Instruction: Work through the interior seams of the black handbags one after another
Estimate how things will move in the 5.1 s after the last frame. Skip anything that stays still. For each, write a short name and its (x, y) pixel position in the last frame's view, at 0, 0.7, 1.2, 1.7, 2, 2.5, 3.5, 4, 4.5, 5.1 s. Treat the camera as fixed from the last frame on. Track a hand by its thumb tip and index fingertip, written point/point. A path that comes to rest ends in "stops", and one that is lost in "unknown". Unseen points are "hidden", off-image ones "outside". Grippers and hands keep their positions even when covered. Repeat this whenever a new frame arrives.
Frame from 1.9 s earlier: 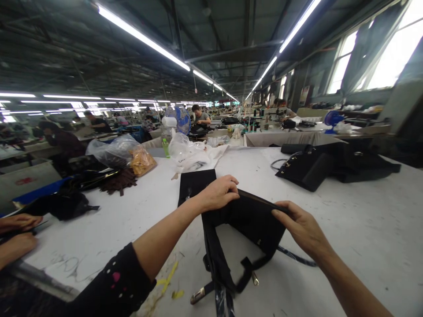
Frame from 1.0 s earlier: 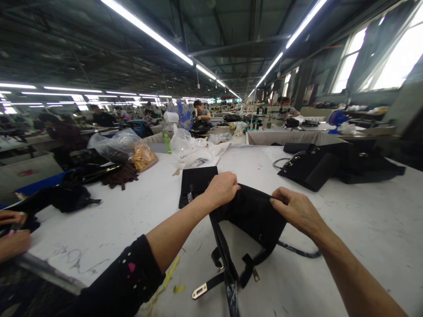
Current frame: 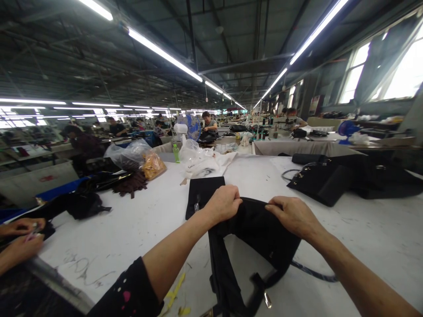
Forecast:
black handbag: (250, 236) (253, 237) (263, 241) (264, 240) (263, 239) (257, 241) (256, 240) (259, 240) (259, 239) (251, 237)
left hand: (241, 201)/(237, 203) (233, 213)/(237, 197) (241, 210)/(244, 200) (242, 205)/(240, 204) (244, 205)/(244, 202) (236, 204)/(236, 201) (238, 201)/(236, 202) (239, 202)/(237, 199) (244, 201)/(241, 202) (242, 205)/(243, 203)
right hand: (268, 205)/(269, 210) (253, 206)/(259, 212) (272, 209)/(279, 219) (272, 210)/(278, 220) (269, 209)/(277, 218) (248, 205)/(248, 204) (251, 202)/(250, 204) (250, 201)/(251, 198) stops

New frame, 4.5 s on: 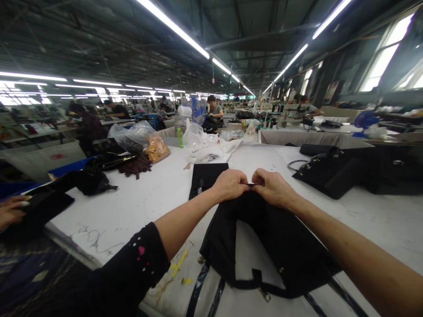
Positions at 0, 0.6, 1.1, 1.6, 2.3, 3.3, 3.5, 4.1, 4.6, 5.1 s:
black handbag: (262, 225) (254, 221) (255, 220) (256, 220) (255, 220) (255, 219) (254, 219) (251, 217) (248, 217) (248, 217)
left hand: (249, 188)/(246, 189) (246, 190)/(247, 189) (228, 200)/(231, 197) (213, 211)/(217, 201) (242, 184)/(247, 182) (243, 183)/(244, 180) (243, 187)/(244, 185) (246, 187)/(242, 188) (246, 189)/(242, 188) (231, 193)/(230, 192)
right hand: (256, 187)/(256, 184) (256, 187)/(256, 187) (258, 191)/(254, 192) (264, 197)/(261, 194) (264, 195)/(262, 198) (264, 194)/(259, 196) (267, 193)/(261, 194) (264, 193)/(259, 194) (256, 189)/(259, 193) (258, 191)/(263, 196)

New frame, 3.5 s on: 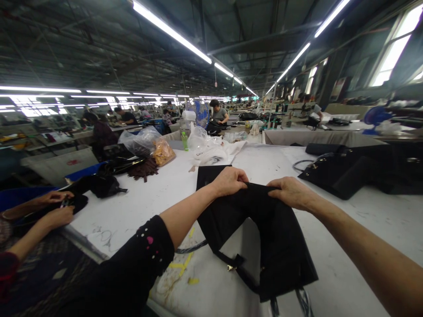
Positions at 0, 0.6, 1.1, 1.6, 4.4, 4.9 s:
black handbag: (259, 220) (256, 218) (253, 218) (252, 217) (280, 234) (333, 150)
left hand: (246, 188)/(248, 186) (249, 188)/(246, 189) (249, 190)/(246, 189) (234, 194)/(234, 193) unknown
right hand: (271, 193)/(265, 194) (268, 193)/(263, 195) (260, 190)/(262, 194) (261, 191)/(267, 197) (309, 219)/(307, 214) (373, 133)/(373, 135)

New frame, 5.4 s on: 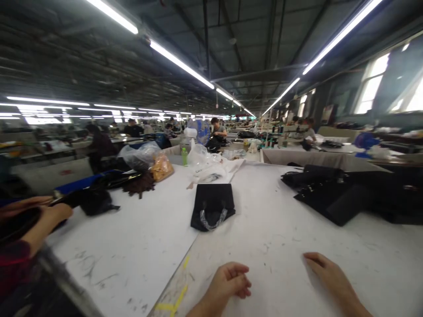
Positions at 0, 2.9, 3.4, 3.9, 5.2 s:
black handbag: (213, 205) (285, 247) (279, 273) (277, 302) (279, 304)
left hand: (245, 276)/(246, 270) (262, 268)/(265, 253) (238, 258)/(240, 272) (231, 242)/(236, 245) (246, 253)/(250, 246)

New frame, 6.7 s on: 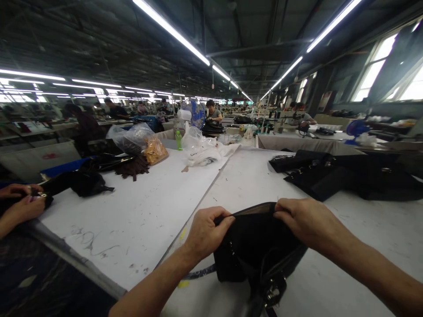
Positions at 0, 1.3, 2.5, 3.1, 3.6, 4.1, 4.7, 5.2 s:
black handbag: (259, 251) (262, 248) (260, 249) (250, 247) (248, 246) (249, 245) (236, 231) (238, 230)
left hand: (232, 217)/(232, 223) (242, 219)/(239, 220) (277, 213)/(275, 215) (239, 203)/(238, 209) (243, 203)/(246, 201) (244, 204)/(252, 206) (227, 188)/(226, 194) (228, 193)/(233, 189)
right hand: (279, 211)/(281, 219) (276, 204)/(278, 207) (284, 206)/(280, 208) (289, 218)/(290, 200) (257, 204)/(256, 202) (257, 195)/(260, 203) (269, 199)/(271, 192) (266, 217)/(268, 208)

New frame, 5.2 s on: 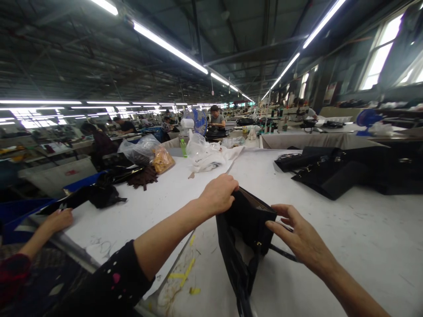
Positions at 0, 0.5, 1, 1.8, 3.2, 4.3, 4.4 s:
left hand: (231, 197)/(236, 193) (229, 195)/(235, 193) (239, 200)/(237, 198) (238, 192)/(235, 193) (239, 189)/(236, 193) (231, 186)/(229, 188) (231, 185)/(229, 188)
right hand: (270, 219)/(273, 210) (270, 215)/(270, 206) (271, 209)/(267, 197) (262, 204)/(264, 200) (254, 194)/(254, 194) (247, 191)/(248, 195) (247, 191)/(247, 195)

